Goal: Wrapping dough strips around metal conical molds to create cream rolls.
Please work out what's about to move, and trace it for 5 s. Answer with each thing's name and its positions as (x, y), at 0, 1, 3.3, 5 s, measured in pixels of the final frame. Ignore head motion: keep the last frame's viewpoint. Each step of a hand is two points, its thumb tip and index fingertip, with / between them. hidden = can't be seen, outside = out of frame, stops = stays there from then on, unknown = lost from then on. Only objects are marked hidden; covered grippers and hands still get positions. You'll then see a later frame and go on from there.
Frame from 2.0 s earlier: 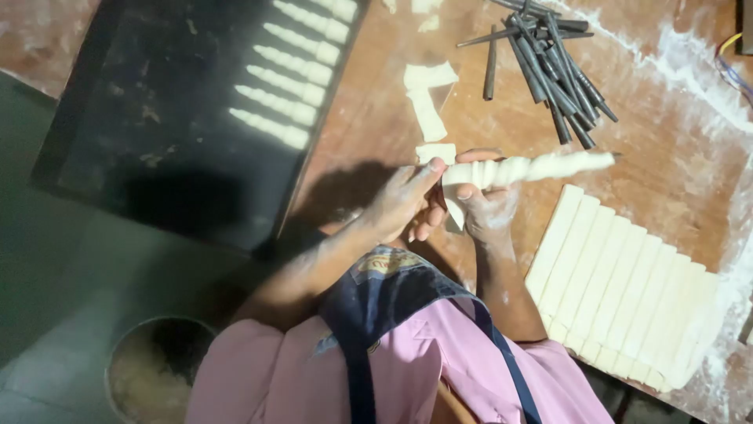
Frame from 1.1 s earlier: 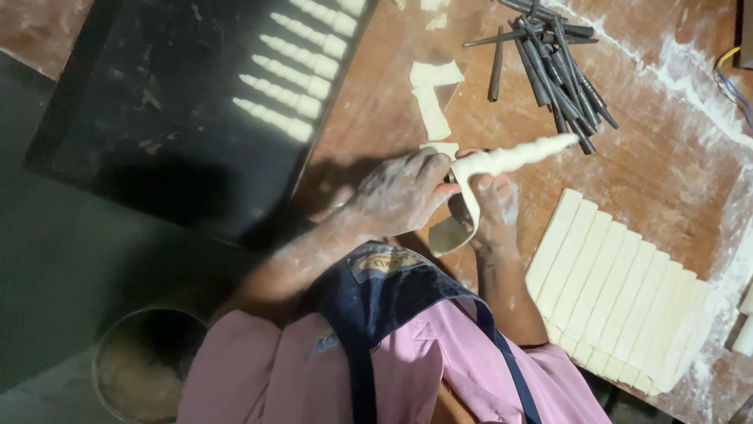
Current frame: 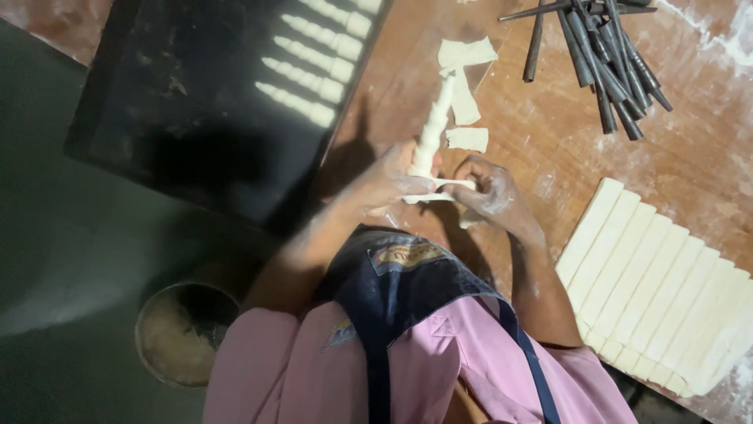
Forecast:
dough-wrapped conical mold: (433, 127) (416, 129) (279, 97) (279, 97)
long dough strip: (586, 233) (586, 233) hidden (683, 254)
small dough scrap: (468, 212) hidden (460, 134) (460, 134)
left hand: (435, 187)/(437, 158) (437, 187)/(457, 150) (365, 120)/(364, 107) (520, 275)/(519, 271)
right hand: (449, 189)/(457, 187) (480, 192)/(476, 157) (567, 137)/(578, 134) (677, 264)/(693, 263)

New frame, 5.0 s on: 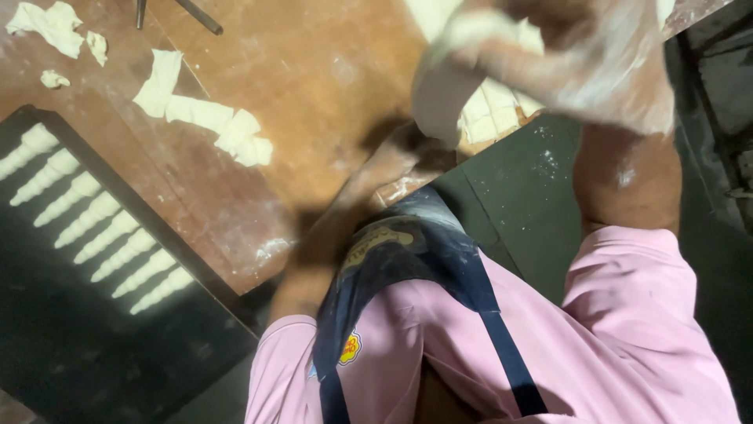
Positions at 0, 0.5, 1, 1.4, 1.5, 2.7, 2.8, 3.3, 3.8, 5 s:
metal conical mold: hidden (266, 157) (259, 196) (248, 257) (245, 255) (190, 202) (191, 207) (223, 209) (249, 186) (223, 147)
long dough strip: (453, 59) (318, 112) (312, 154) (362, 111) (345, 119) (335, 117) (331, 120) (316, 131) (335, 108) (332, 116)
left hand: (438, 145)/(440, 132) (301, 172)/(310, 161) (280, 207)/(273, 181) (256, 262)/(257, 245) (262, 257)/(263, 238) (194, 222)/(181, 198) (189, 222)/(183, 199) (207, 190)/(247, 201) (253, 215)/(259, 205) (208, 199)/(235, 185)
right hand: (466, 69)/(482, 41) (336, 135)/(340, 108) (348, 86)/(346, 84) outside (424, 41)/(403, 19) (224, 186)/(227, 178) (218, 183)/(224, 176) (222, 210)/(202, 195) (247, 196)/(217, 160) (221, 156)/(206, 113)

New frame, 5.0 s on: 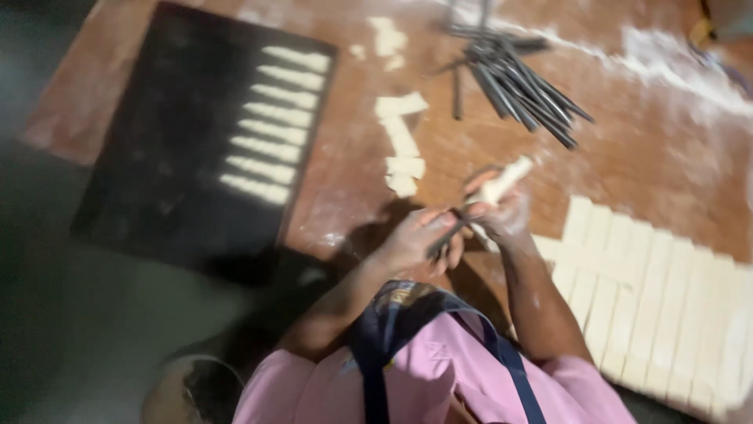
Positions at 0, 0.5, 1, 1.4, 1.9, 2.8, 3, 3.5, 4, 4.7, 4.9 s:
metal conical mold: (476, 207) (483, 193) (476, 188) (483, 177) (490, 177) (504, 182) (496, 181) (490, 185) (487, 192) (478, 196) (445, 200)
long dough strip: (541, 247) (489, 246) (475, 240) (477, 249) (516, 248) (467, 246) (462, 239) (458, 240) (454, 239) (454, 246) (440, 257)
left hand: (447, 217)/(459, 225) (448, 225)/(446, 213) (422, 203)/(436, 234) (426, 210)/(435, 231) (434, 214)/(429, 206) (444, 217)/(440, 210) (441, 208)/(441, 216) (441, 222)/(433, 212) (424, 208)/(421, 200) (413, 215)/(419, 226) (416, 223)/(414, 205)
right hand: (474, 209)/(471, 189) (479, 196)/(484, 177) (454, 211)/(457, 179) (445, 209)/(449, 185) (443, 217)/(448, 187) (461, 216)/(459, 186) (463, 206)/(457, 187) (465, 219)/(452, 191) (455, 216)/(446, 196) (436, 236)/(434, 210) (421, 248)/(425, 235)

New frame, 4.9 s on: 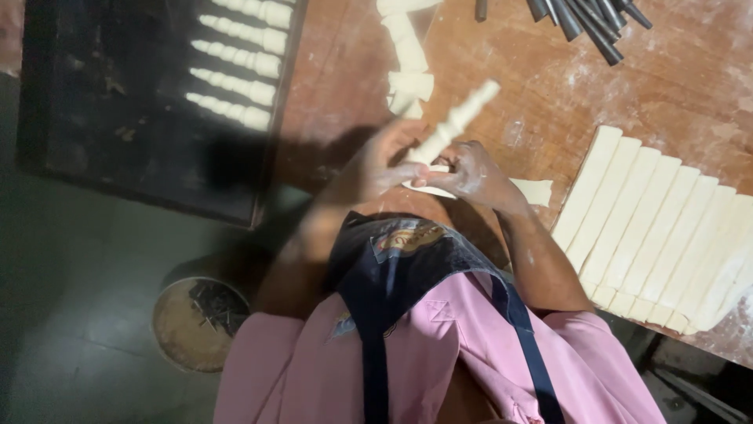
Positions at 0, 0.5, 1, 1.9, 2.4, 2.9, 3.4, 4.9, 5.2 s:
metal conical mold: (453, 126) (403, 111) (388, 113) (267, 129) (268, 101) (283, 94) (227, 100) stops
long dough strip: (441, 191) (506, 184) (500, 154) (500, 154) (500, 154) (500, 154) (500, 154) (488, 154) (485, 149)
left hand: (416, 154)/(414, 130) (401, 167)/(403, 131) (412, 167)/(417, 137) (268, 128)/(241, 107) (273, 118)/(266, 109) (273, 132)/(268, 119) (280, 129)/(275, 125) (381, 117)/(386, 108) (395, 110)/(397, 112)
right hand: (420, 180)/(425, 164) (431, 164)/(438, 162) (430, 167)/(408, 148) (368, 162)/(374, 141) (350, 141)/(350, 129) (367, 126)/(365, 120) (549, 38)/(550, 39) (421, 124)/(425, 120) (414, 113)/(419, 110)

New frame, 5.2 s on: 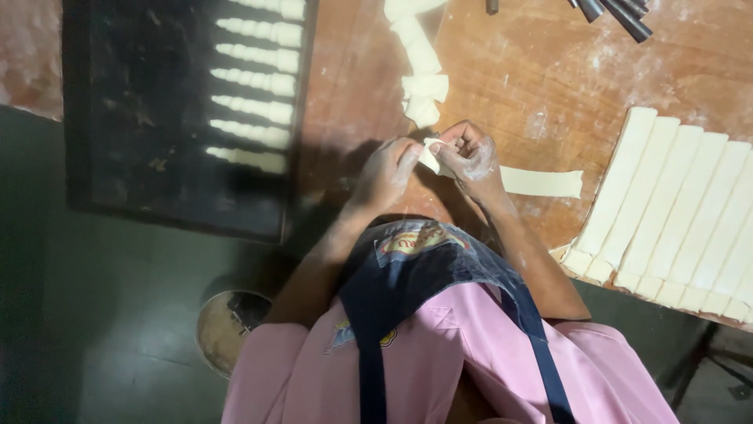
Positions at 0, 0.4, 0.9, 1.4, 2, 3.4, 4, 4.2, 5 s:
long dough strip: (513, 180) (517, 182) (473, 162) (474, 154) (470, 165) (505, 152) (637, 109) (632, 92) (673, 57)
metal conical mold: (418, 153) (429, 164) (444, 183) (438, 145) (442, 157) (482, 165) (597, 131) (600, 120) (630, 88)
left hand: (416, 149)/(418, 148) (431, 145)/(435, 166) (446, 180)/(450, 190) (426, 161)/(437, 137) (457, 167)/(434, 160) (466, 198)/(455, 196) (529, 188)/(523, 159) (516, 172)/(512, 181) (527, 163)/(519, 141)
right hand: (436, 147)/(441, 142) (439, 162)/(441, 146) (456, 171)/(461, 142) (467, 149)/(465, 142) (456, 157)/(454, 145) (470, 166)/(474, 145) (602, 125)/(597, 119) (595, 115)/(595, 99) (598, 59)/(634, 57)

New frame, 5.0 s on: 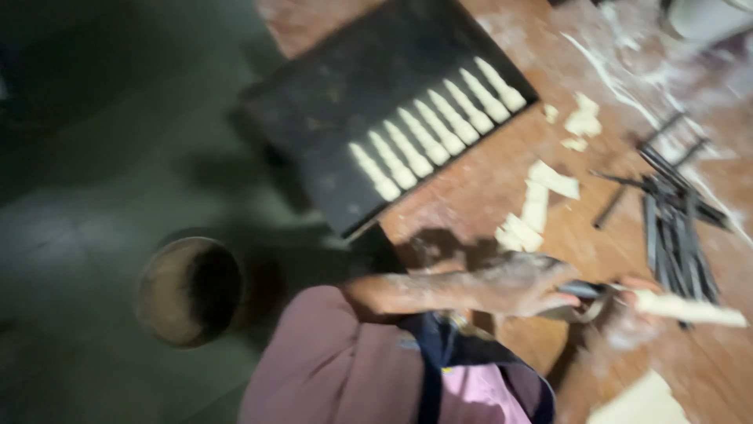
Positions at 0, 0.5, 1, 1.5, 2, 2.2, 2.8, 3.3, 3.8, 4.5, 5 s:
long dough strip: (671, 306) (612, 279) (608, 273) (601, 271) (553, 277) (554, 277) (511, 267) (512, 269) (570, 274) stops
metal conical mold: (651, 303) (610, 282) (609, 276) (611, 277) (593, 269) (590, 260) (554, 261) (517, 227) (511, 225) (440, 193) (413, 193)
left hand: (575, 302)/(567, 287) (537, 262)/(519, 293) (552, 280)/(542, 261) (537, 257)/(528, 279) (541, 263)/(529, 255) (541, 271)/(542, 242) (503, 239)/(491, 249) (494, 259)/(500, 248) (507, 259)/(519, 252) (454, 223)/(459, 207) (396, 176)/(383, 146)
right hand: (625, 275)/(648, 289) (561, 285)/(563, 264) (560, 282)/(553, 260) (566, 281)/(556, 253) (564, 268)/(554, 248) (574, 266)/(545, 247) (503, 268)/(508, 253) (500, 267)/(509, 271) (513, 278)/(535, 242) (450, 250)/(475, 242) (439, 237)/(445, 226)

